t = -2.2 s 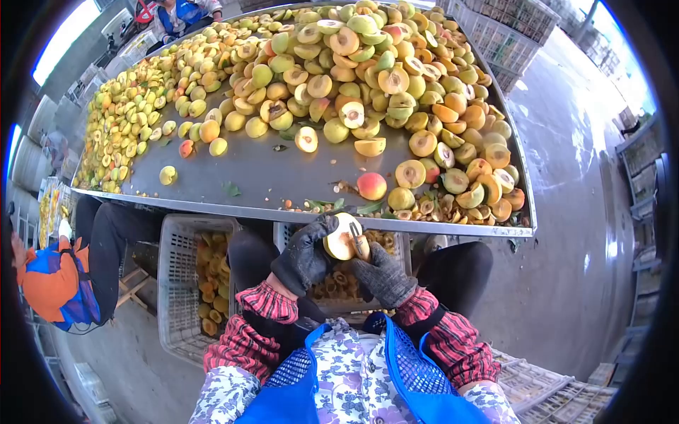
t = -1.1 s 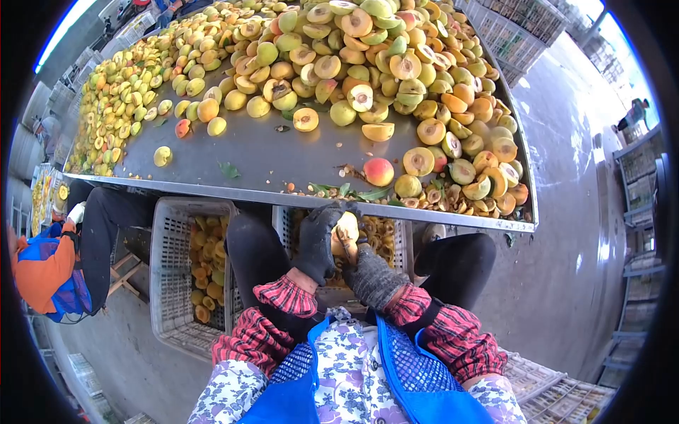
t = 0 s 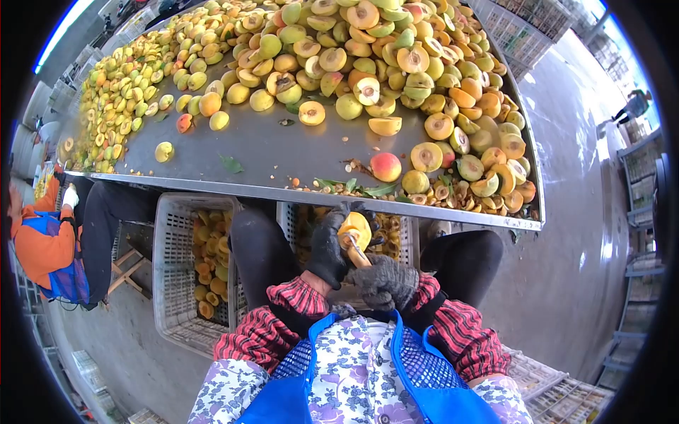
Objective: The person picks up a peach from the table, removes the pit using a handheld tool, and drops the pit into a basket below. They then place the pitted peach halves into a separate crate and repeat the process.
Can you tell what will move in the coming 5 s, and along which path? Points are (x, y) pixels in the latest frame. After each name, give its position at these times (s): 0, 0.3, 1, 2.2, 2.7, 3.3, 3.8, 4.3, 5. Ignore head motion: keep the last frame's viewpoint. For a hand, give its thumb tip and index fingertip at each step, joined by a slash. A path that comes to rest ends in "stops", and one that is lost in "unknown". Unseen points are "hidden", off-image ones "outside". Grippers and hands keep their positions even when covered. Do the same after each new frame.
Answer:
wooden-handled pitting knife: (354, 252) (363, 263) (371, 260) (369, 232) (361, 232) (360, 242) (356, 249) (377, 252) (373, 261)
pale yellow peach half: (355, 231) (239, 225) hidden hidden hidden hidden hidden hidden hidden
yellow peach half: (312, 112) (312, 112) (316, 118) (354, 218) (361, 221) (357, 229) (357, 235) (359, 242) hidden
left hand: (341, 218)/(345, 209) (219, 207)/(231, 196) (314, 115)/(316, 102) (344, 195)/(367, 187) (352, 205)/(367, 199) (349, 211)/(363, 213) (354, 213)/(368, 218) (362, 219)/(368, 221) (396, 117)/(378, 122)
right hand: (358, 277)/(358, 278) (368, 281)/(370, 275) (369, 273)/(374, 266) (363, 255)/(371, 247) (356, 256)/(363, 245) (354, 268)/(359, 261) (352, 273)/(356, 270) (377, 272)/(375, 275) (374, 278)/(379, 270)

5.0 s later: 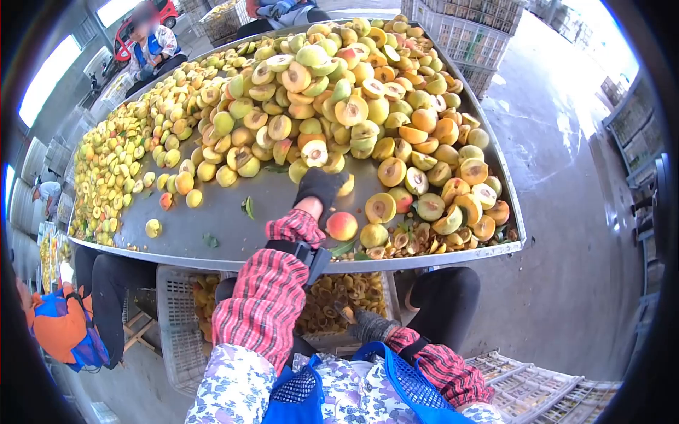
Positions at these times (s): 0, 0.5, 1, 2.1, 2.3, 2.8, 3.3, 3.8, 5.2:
wooden-handled pitting knife: (346, 314) (357, 299) (385, 255) (331, 300) (326, 310) (326, 314) (320, 323) (322, 321) (329, 322)
large yellow-orange peach half: (345, 184) (341, 201) (352, 270) (309, 302) (311, 308) (314, 303) (316, 312) (318, 310) (307, 296)
left hand: (341, 176)/(327, 183) (339, 196)/(342, 192) (337, 267)/(344, 248) (306, 285)/(319, 278) (319, 298)/(325, 287) (307, 288)/(313, 279) (315, 300)/(323, 291) (318, 304)/(322, 289) (298, 291)/(298, 280)
right hand: (348, 329)/(354, 321) (353, 318)/(356, 313) (366, 271)/(364, 266) (333, 321)/(342, 307) (329, 330)/(338, 319) (323, 335)/(328, 331) (318, 342)/(320, 343) (321, 342)/(326, 344) (328, 343)/(326, 342)

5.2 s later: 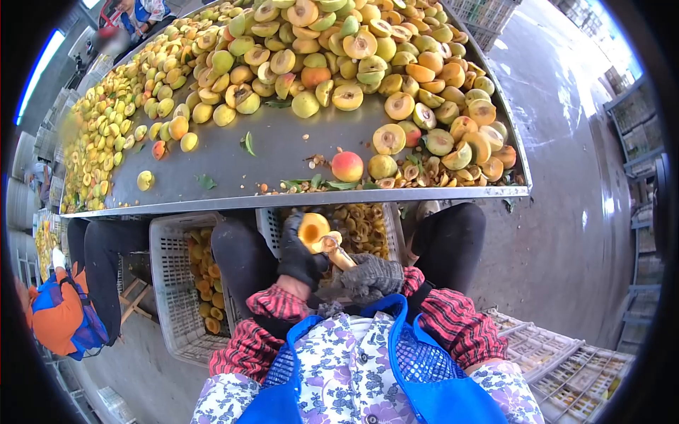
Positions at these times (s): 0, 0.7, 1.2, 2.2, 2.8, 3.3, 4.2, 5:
wooden-handled pitting knife: (339, 257) (347, 264) (396, 226) (348, 211) (336, 250) (330, 246) (315, 255) (312, 258)
yellow peach half with brown pit: (388, 139) (388, 139) (381, 133) hidden (311, 236) (317, 237) (308, 242) (308, 245)
left hand: (303, 226)/(302, 216) (327, 139)/(326, 110) (389, 140)/(387, 124) (331, 223)/(331, 212) (314, 227)/(309, 201) (301, 226)/(310, 208) (295, 228)/(303, 219) (302, 233)/(307, 227)
right hand: (340, 280)/(336, 281) (351, 277)/(354, 273) (388, 246)/(392, 243) (333, 238)/(345, 228) (329, 278)/(339, 260) (322, 269)/(335, 256) (309, 279)/(321, 262) (313, 283)/(321, 273)

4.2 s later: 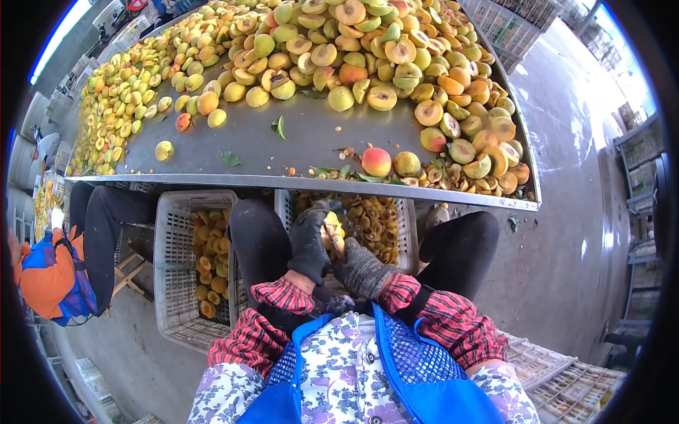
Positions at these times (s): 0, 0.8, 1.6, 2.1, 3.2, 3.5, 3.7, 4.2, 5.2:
wooden-handled pitting knife: (337, 242) (335, 245) (332, 246) (334, 245) (328, 240) (356, 245) (362, 251) (373, 245) (397, 194)
yellow peach half with brown pit: (332, 228) (330, 231) (330, 230) (333, 231) (331, 224) (317, 219) (235, 213) hidden hidden
red-blushed peach half: (376, 161) (376, 161) (376, 161) (376, 161) (376, 161) (376, 161) (376, 161) (381, 168) (366, 207)
left hand: (323, 212)/(331, 204) (328, 218)/(333, 214) (330, 222)/(328, 209) (335, 228)/(334, 213) (320, 206)/(334, 210) (312, 199)/(315, 200) (220, 192)/(226, 189) (384, 175)/(400, 159) (380, 211)/(381, 185)
right hand: (330, 265)/(342, 250) (333, 269)/(340, 261) (329, 268)/(335, 263) (331, 271)/(335, 270) (326, 264)/(328, 265) (359, 269)/(361, 262) (366, 270)/(370, 267) (372, 264)/(378, 261) (381, 210)/(388, 194)

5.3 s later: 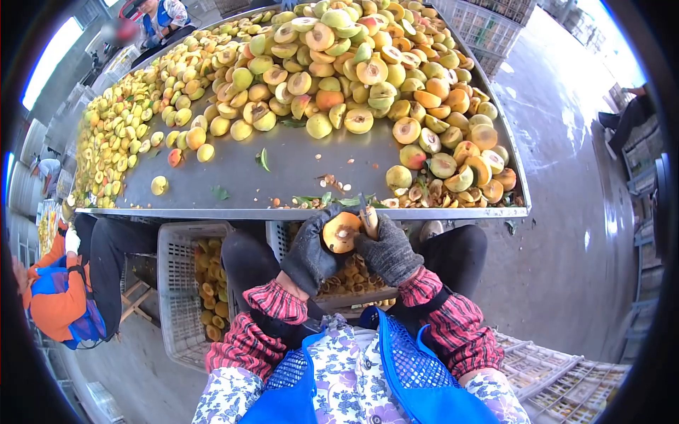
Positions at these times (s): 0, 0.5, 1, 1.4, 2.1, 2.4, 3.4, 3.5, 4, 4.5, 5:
wooden-handled pitting knife: (368, 218) (352, 246) (345, 247) (337, 257) (332, 266) (329, 258) (361, 259) (359, 259) (371, 247) (365, 246) (362, 248)
red-blushed peach half: (342, 232) (332, 235) (334, 239) (334, 243) (332, 251) (331, 244) hidden hidden hidden hidden hidden
green-yellow peach half: (318, 126) (318, 126) (318, 126) (318, 126) (318, 126) (318, 126) (324, 123) (319, 130) (319, 192) (342, 225) (341, 231)
left hand: (353, 246)/(351, 216) (330, 224)/(345, 214) (319, 223)/(334, 214) (321, 232)/(332, 226) (326, 238)/(340, 234) (323, 235)/(331, 231) (334, 128)/(324, 110) (329, 119)/(326, 118) (306, 168)/(341, 172) (324, 204)/(357, 198) (333, 220)/(349, 204)
right hand: (356, 238)/(367, 222) (347, 267)/(357, 260) (340, 268)/(347, 256) (331, 281)/(342, 271) (329, 290)/(333, 282) (329, 277)/(327, 279) (358, 276)/(367, 272) (358, 276)/(366, 271) (365, 268)/(365, 262) (358, 270)/(363, 265) (355, 270)/(355, 256)

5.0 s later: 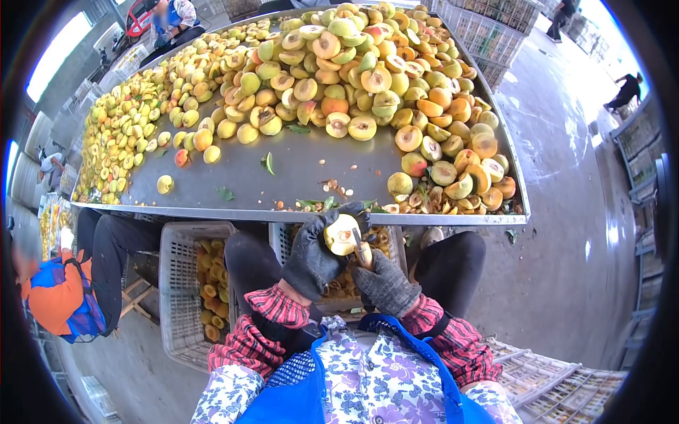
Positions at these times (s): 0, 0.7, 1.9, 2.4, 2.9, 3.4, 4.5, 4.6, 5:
wooden-handled pitting knife: (362, 251) (347, 256) hidden hidden hidden (360, 236) (349, 255) (348, 258) (341, 259)
green-yellow peach half: (342, 234) (340, 241) (222, 232) hidden hidden hidden hidden hidden hidden
pale peach half with reddish pit: (337, 124) (337, 124) (337, 124) (337, 124) (328, 148) (327, 211) (332, 246) stops
left hand: (335, 223)/(350, 208) (332, 229)/(342, 224) (214, 219)/(221, 212) (321, 121)/(320, 112) (330, 146)/(328, 133) (318, 192)/(333, 190) (314, 222)/(336, 215) (314, 225)/(333, 216) (320, 236)/(328, 225)
right hand: (354, 272)/(355, 258) (338, 278)/(348, 269) (348, 297)/(353, 291) (355, 292)/(359, 286) (344, 282)/(349, 282) (353, 258)/(358, 254) (338, 278)/(347, 269) (335, 279)/(345, 268) (329, 281)/(338, 264)

